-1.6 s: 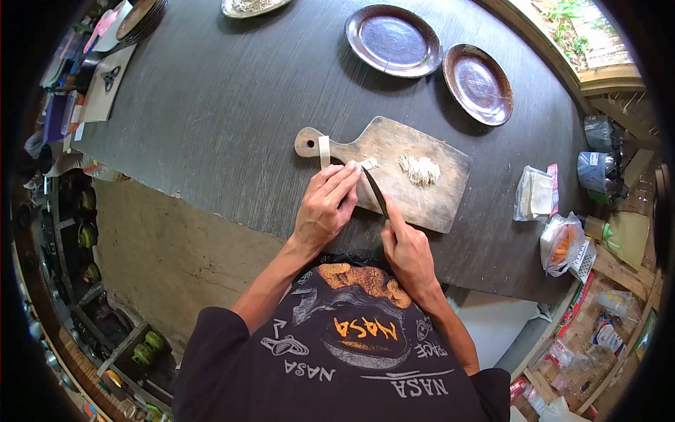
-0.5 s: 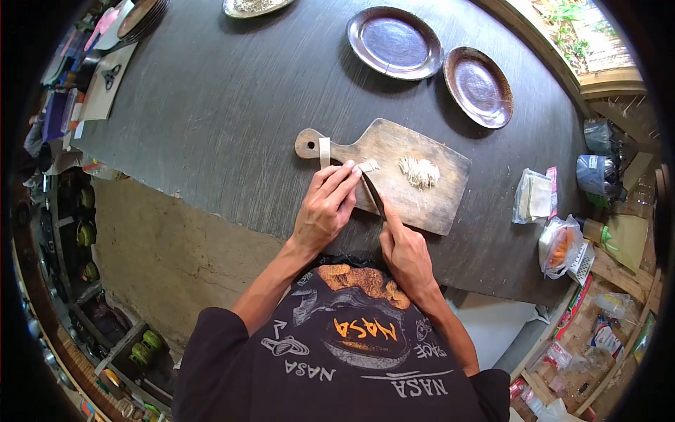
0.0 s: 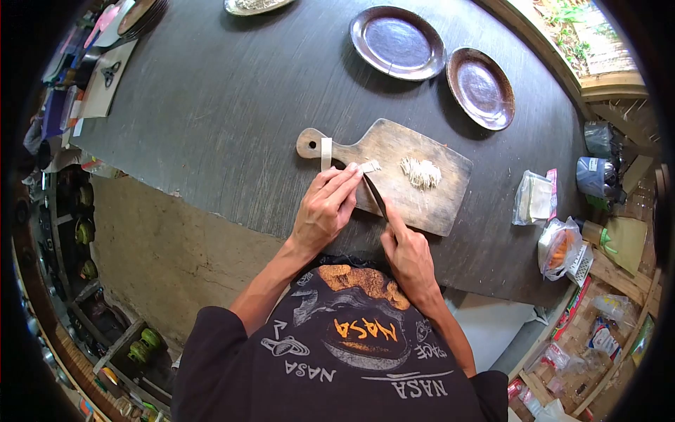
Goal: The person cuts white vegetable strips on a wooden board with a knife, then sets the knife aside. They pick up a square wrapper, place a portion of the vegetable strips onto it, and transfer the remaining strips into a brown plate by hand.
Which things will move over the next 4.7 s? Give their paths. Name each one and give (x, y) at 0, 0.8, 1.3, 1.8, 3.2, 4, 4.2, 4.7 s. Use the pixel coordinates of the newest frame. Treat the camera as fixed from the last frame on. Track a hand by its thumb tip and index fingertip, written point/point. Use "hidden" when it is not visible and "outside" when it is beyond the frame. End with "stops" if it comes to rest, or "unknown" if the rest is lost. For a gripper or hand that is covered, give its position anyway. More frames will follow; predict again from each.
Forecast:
kitchen knife with dark blade: (378, 198) (376, 198) (375, 198) (372, 193) (403, 195) (380, 191) stops
bunch of thin white shreds: (371, 166) (371, 166) (371, 166) (371, 166) (404, 166) stops
right hand: (385, 227)/(386, 188) (384, 229)/(385, 190) (383, 228)/(385, 189) (380, 222)/(381, 184) (403, 224)/(413, 190) (387, 222)/(390, 186) stops

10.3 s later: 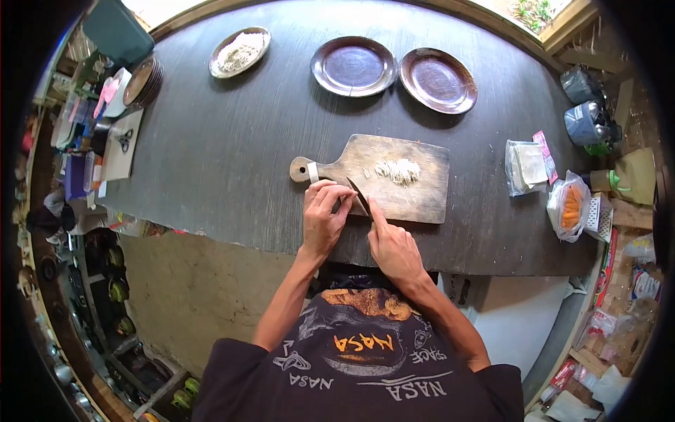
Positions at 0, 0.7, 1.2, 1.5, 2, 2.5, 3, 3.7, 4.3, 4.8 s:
kitchen knife with dark blade: (362, 199) (355, 196) (370, 191) (394, 191) (394, 192) (377, 196) (376, 183) (378, 188) (378, 190) (375, 184)
long flat white strip: (313, 173) (314, 176) (305, 179) (324, 198) (342, 178) (356, 180) (360, 165) stops
bunch of thin white shreds: (385, 170) (385, 170) (385, 170) (397, 168) stops
left hand: (350, 195)/(351, 187) (325, 185)/(326, 176) (315, 182)/(297, 167) (320, 179)/(312, 171) (351, 179)/(350, 172) (355, 185)/(353, 176) (357, 175)/(359, 163) (354, 180)/(360, 162) stops
right hand: (372, 229)/(374, 194) (368, 233)/(374, 198) (379, 228)/(384, 190) (400, 225)/(408, 190) (402, 224)/(407, 190) (383, 221)/(386, 190) (384, 210)/(383, 181) (389, 221)/(389, 190) (390, 222)/(390, 190) (381, 214)/(383, 181)

